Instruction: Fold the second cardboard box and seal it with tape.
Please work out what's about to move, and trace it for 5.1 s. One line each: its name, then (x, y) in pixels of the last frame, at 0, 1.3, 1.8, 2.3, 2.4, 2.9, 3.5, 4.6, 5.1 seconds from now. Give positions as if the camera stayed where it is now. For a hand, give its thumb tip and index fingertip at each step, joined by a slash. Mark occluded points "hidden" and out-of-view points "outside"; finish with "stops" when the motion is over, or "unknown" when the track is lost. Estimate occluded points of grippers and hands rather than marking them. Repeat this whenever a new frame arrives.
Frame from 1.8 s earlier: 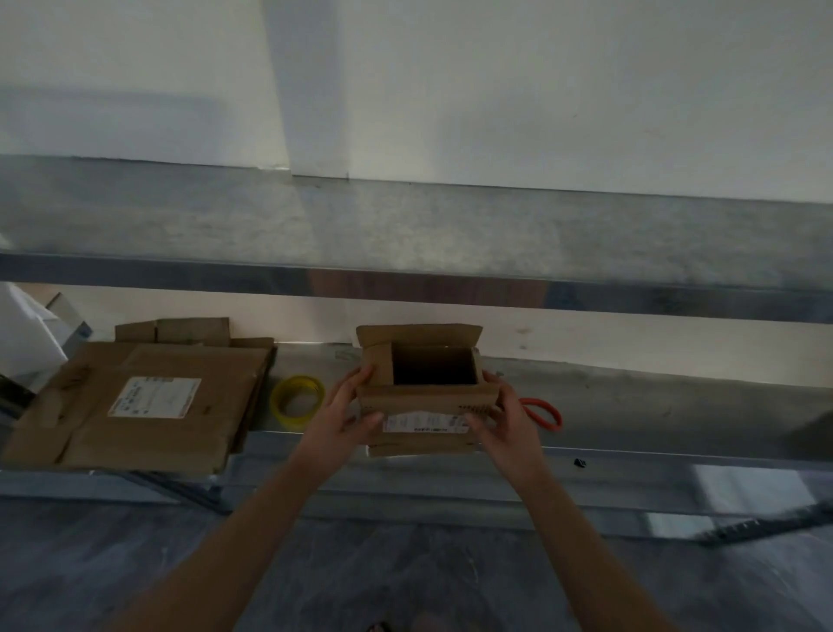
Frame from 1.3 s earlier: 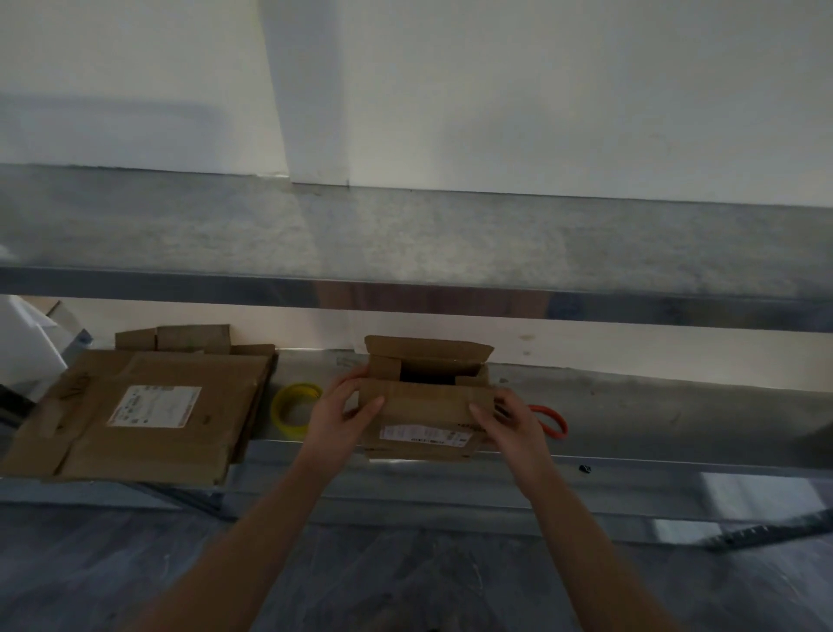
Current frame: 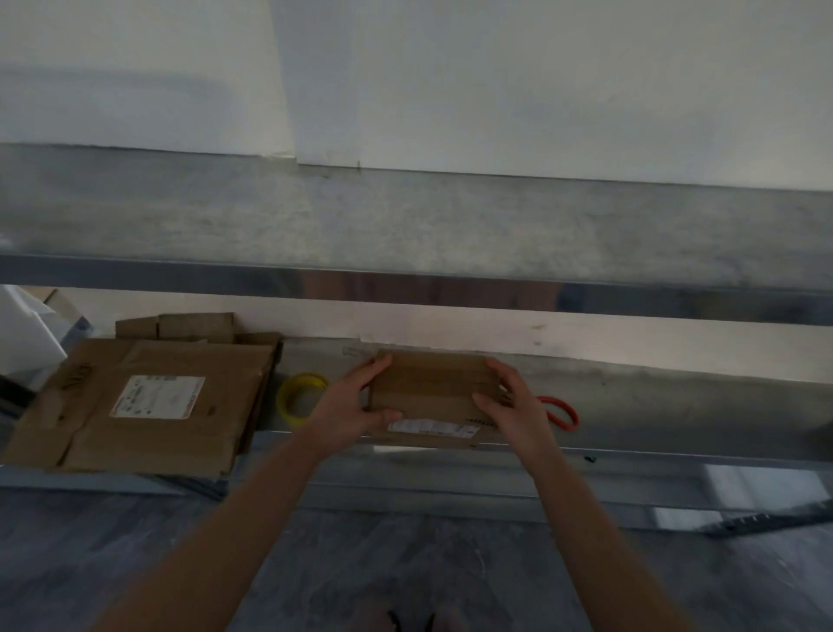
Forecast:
small brown cardboard box: (433, 397) (439, 422) (429, 396) (428, 399) stops
yellow tape roll: (302, 399) (302, 399) (302, 399) (302, 399) (302, 399) (302, 399) hidden (310, 401) (290, 379)
left hand: (403, 416)/(392, 353) (401, 435)/(392, 380) (396, 386)/(384, 346) (392, 389)/(388, 343) (394, 394)/(390, 347) (400, 400)/(391, 349) (327, 405)/(331, 359) (275, 430)/(298, 421) (262, 400)/(294, 382)
right hand: (474, 393)/(483, 359) (472, 428)/(485, 380) (464, 384)/(479, 353) (459, 395)/(471, 356) (457, 399)/(469, 358) (458, 399)/(468, 359) (374, 409)/(381, 367) (344, 432)/(351, 417) (325, 414)/(328, 411)

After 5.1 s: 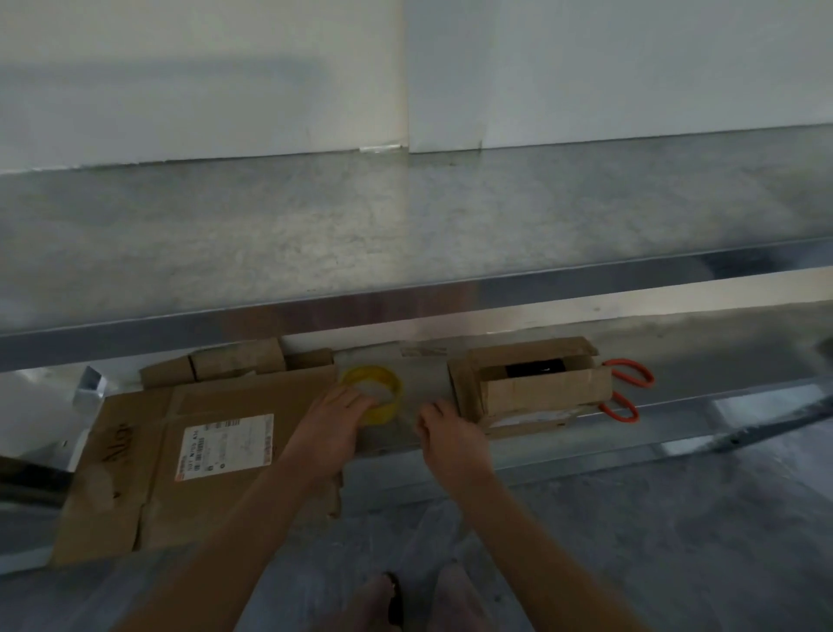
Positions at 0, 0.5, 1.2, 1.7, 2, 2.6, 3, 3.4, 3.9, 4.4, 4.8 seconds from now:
yellow tape roll: (371, 395) (474, 396) (533, 365) (557, 349) (529, 357) (543, 351) (554, 349) (567, 345) (565, 348) (567, 348) (574, 350)
left hand: (350, 424)/(381, 398) (484, 413)/(482, 374) (546, 371)/(536, 341) (585, 356)/(551, 328) (541, 364)/(538, 335) (558, 356)/(542, 331) (567, 358)/(558, 332) (585, 351)/(569, 324) (582, 352)/(569, 324) (580, 354)/(578, 325) (594, 343)/(574, 317)
right hand: (423, 424)/(423, 420) (534, 396)/(536, 396) (576, 365)/(579, 372) (580, 356)/(579, 363) (570, 361)/(570, 367) (595, 357)/(600, 354) (604, 363)/(605, 357) (580, 368)/(584, 365) (590, 382)/(589, 355) (591, 384)/(588, 358) (596, 396)/(588, 364)

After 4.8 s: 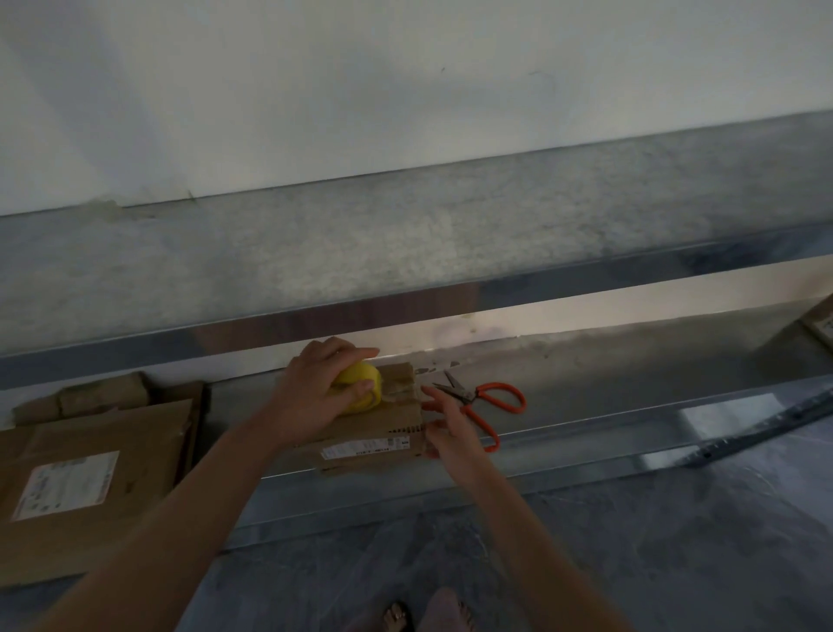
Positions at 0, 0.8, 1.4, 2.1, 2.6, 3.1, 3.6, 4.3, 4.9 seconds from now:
small brown cardboard box: (370, 420) (356, 420) (346, 422) (347, 420) (342, 419) (347, 418) (349, 419) (343, 428) (343, 428)
yellow tape roll: (355, 387) (335, 386) (303, 389) (242, 415) (244, 420) (228, 435) (219, 439) (223, 424) (211, 455)
left hand: (370, 380)/(377, 350) (355, 381)/(351, 351) (326, 397)/(322, 360) (270, 402)/(256, 385) (267, 418)/(264, 390) (244, 435)/(242, 412) (243, 441)/(234, 420) (242, 429)/(239, 404) (229, 453)/(222, 431)
right hand: (430, 428)/(418, 395) (380, 416)/(391, 357) (368, 424)/(379, 361) (371, 420)/(379, 362) (372, 420)/(380, 364) (379, 421)/(383, 366) (377, 423)/(384, 366) (415, 413)/(420, 368) (474, 414)/(504, 401)

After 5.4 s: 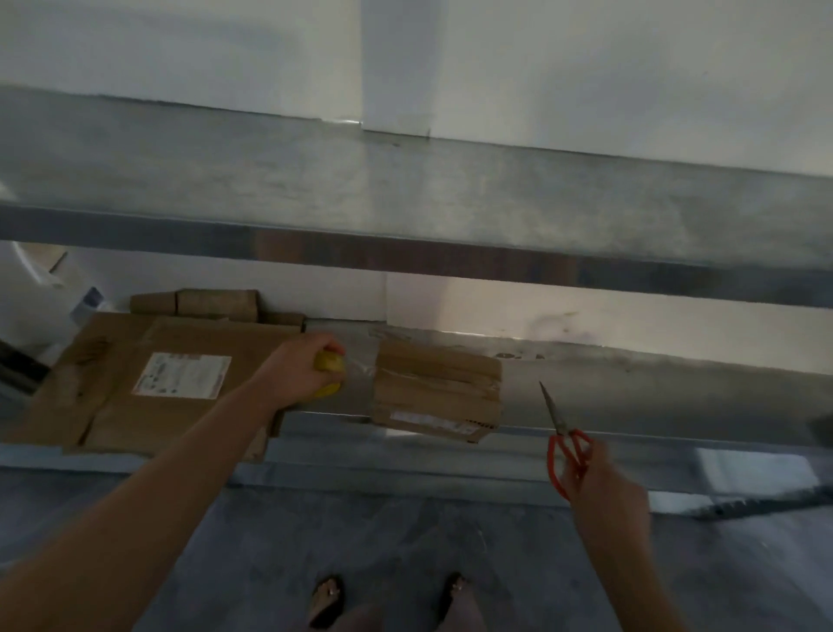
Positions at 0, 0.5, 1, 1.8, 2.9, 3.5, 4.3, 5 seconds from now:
yellow tape roll: (327, 373) (321, 373) (322, 377) (325, 376) (310, 388) (310, 399) (324, 413) (294, 425)
red-handled scissors: (564, 440) (346, 466) (350, 438) (358, 423) (391, 445) (492, 474) (543, 401) (550, 405)
left hand: (344, 375)/(345, 352) (340, 372)/(344, 349) (344, 375)/(349, 353) (348, 375)/(349, 356) (327, 382)/(324, 366) (328, 393)/(320, 376) (342, 408)/(333, 388) (303, 436)/(305, 420)
right hand: (566, 460)/(585, 459) (340, 481)/(368, 475) (337, 431)/(348, 448) (358, 431)/(356, 439) (381, 442)/(407, 436) (485, 483)/(500, 460) (544, 416)/(562, 398) (325, 468)/(343, 442)

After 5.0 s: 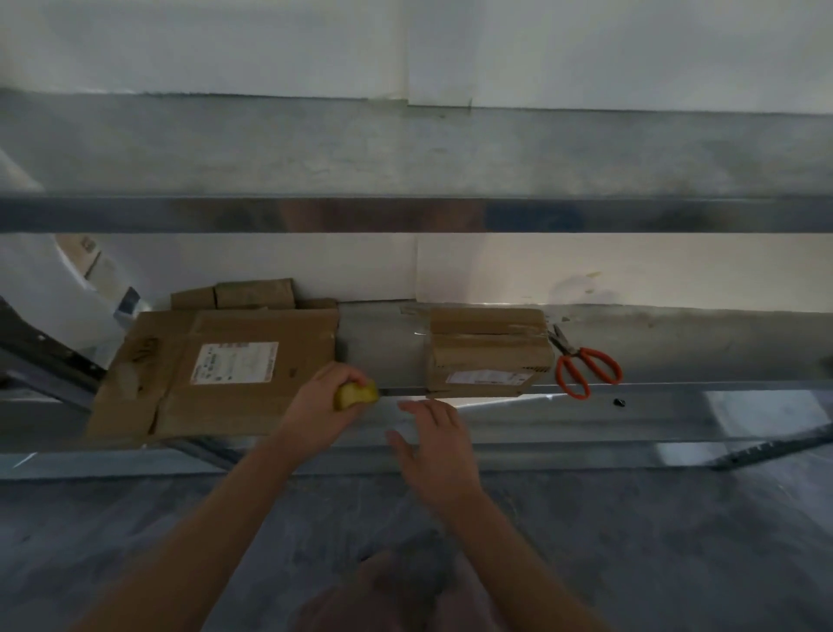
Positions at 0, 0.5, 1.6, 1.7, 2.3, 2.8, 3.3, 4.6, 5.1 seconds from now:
small brown cardboard box: (487, 352) (487, 352) (487, 352) (487, 352) (487, 352) (485, 348) (486, 347) (490, 317) (485, 331)
yellow tape roll: (355, 395) (341, 393) (365, 358) stops
left hand: (366, 404)/(367, 388) (354, 410)/(359, 370) (363, 381)/(387, 358) (363, 380)/(389, 356) (420, 384)/(412, 343) (464, 356)/(434, 323) (474, 348)/(451, 324) (485, 366)/(472, 313) (487, 372)/(473, 324)
right hand: (392, 429)/(401, 407) (367, 392)/(368, 391) (396, 394)/(391, 398) (394, 394)/(390, 401) (470, 400)/(478, 373) (532, 358)/(538, 320) (530, 348)/(538, 311) (504, 352)/(517, 301) (506, 375)/(512, 330)

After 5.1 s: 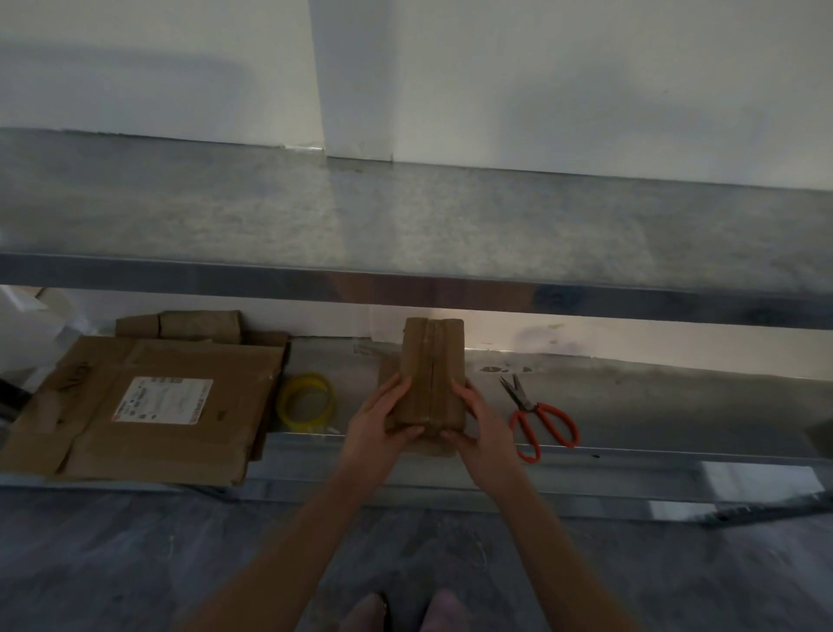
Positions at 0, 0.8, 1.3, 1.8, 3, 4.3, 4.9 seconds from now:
yellow tape roll: (306, 403) (306, 403) (304, 400) (295, 399) (418, 423) (377, 388) (377, 393)
left hand: (419, 432)/(409, 378) (373, 421)/(366, 377) (285, 459)/(299, 424) (292, 420)/(306, 405) (437, 444)/(438, 408) (396, 407)/(394, 379) (392, 410)/(395, 385)
right hand: (441, 435)/(452, 385) (426, 426)/(430, 382) (327, 443)/(342, 412) (334, 421)/(339, 420) (438, 428)/(443, 422) (508, 396)/(508, 398) (481, 408)/(483, 406)

